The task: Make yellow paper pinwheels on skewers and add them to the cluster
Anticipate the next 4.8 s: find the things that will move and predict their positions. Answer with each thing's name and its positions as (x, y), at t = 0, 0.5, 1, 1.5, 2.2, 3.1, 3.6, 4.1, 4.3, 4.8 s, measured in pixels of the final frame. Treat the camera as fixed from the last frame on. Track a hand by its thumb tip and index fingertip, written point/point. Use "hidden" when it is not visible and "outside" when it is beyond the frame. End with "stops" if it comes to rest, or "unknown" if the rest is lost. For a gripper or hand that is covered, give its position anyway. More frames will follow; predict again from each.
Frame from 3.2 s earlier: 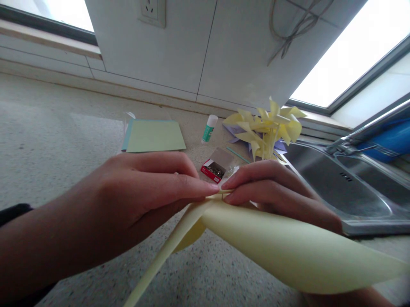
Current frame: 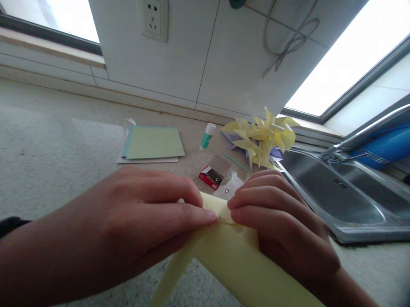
yellow paper pinwheel on a skewer: (220, 238) (221, 239) (223, 236) (222, 221) (232, 206) (215, 178) (195, 125) (183, 118) (182, 117) (247, 87)
left hand: (200, 229)/(219, 225) (204, 227)/(222, 228) (202, 228)/(221, 229) (190, 221)/(204, 212) (179, 192)/(191, 187) (180, 192)/(183, 195) (189, 166)/(193, 169) (187, 164)/(188, 163) (189, 168)/(189, 162) (195, 186)/(195, 176)
right hand: (241, 223)/(232, 227) (233, 215)/(226, 224) (246, 226)/(228, 225) (247, 221)/(234, 220) (247, 193)/(239, 191) (233, 176)/(245, 158) (253, 155)/(242, 166) (182, 209)/(182, 209) (185, 200)/(187, 203) (233, 160)/(233, 165)

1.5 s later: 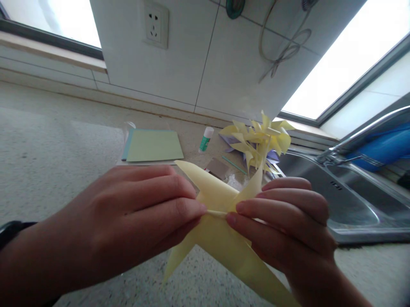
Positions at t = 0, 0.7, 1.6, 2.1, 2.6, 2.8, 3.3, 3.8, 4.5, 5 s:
yellow paper pinwheel on a skewer: (218, 222) (227, 207) (212, 180) (193, 130) (182, 123) (180, 122) (242, 94) (309, 109) (287, 125) (287, 127)
left hand: (187, 221)/(200, 213) (178, 194)/(189, 189) (178, 194)/(182, 197) (187, 169)/(191, 172) (186, 168)/(186, 166) (187, 171)/(187, 165) (193, 189)/(193, 179) (188, 197)/(190, 194) (188, 200)/(189, 198) (187, 199)/(188, 199)
right hand: (240, 221)/(229, 220) (241, 195)/(233, 193) (229, 179)/(240, 162) (248, 159)/(238, 169) (180, 211)/(181, 211) (183, 202)/(185, 205) (229, 163)/(229, 168) (285, 152)/(288, 150) (279, 157)/(283, 154) (279, 158)/(284, 156)

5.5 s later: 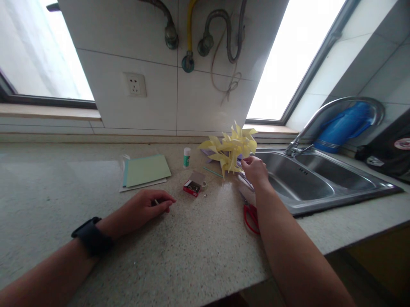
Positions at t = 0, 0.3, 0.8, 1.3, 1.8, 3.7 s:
yellow paper pinwheel on a skewer: (243, 141) (242, 139) (230, 140) (226, 140) hidden (227, 141)

